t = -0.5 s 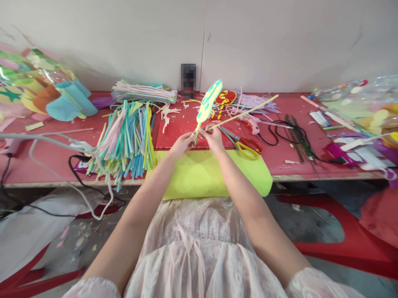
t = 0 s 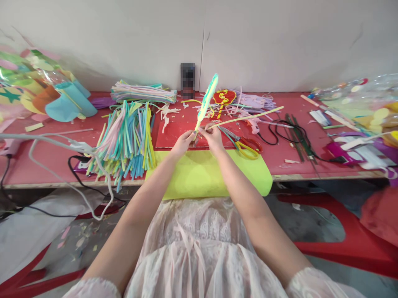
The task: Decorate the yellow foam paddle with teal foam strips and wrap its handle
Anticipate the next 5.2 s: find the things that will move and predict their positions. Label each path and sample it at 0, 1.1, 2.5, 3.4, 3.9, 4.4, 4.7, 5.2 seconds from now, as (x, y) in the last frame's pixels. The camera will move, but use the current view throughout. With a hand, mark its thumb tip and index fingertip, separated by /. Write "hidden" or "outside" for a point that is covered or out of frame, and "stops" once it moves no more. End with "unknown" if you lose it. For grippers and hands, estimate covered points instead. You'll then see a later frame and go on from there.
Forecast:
yellow foam paddle with teal decoration: (208, 99) (205, 94) (198, 95) (200, 97) (199, 94) (198, 94) (198, 94) (214, 98)
long pale yellow pipe cleaner: (246, 117) (244, 126) (245, 128) (242, 127) (254, 131) (241, 127) (238, 121) (230, 125)
right hand: (200, 129)/(207, 130) (198, 130)/(200, 130) (199, 130)/(202, 131) (198, 130)/(200, 131) stops

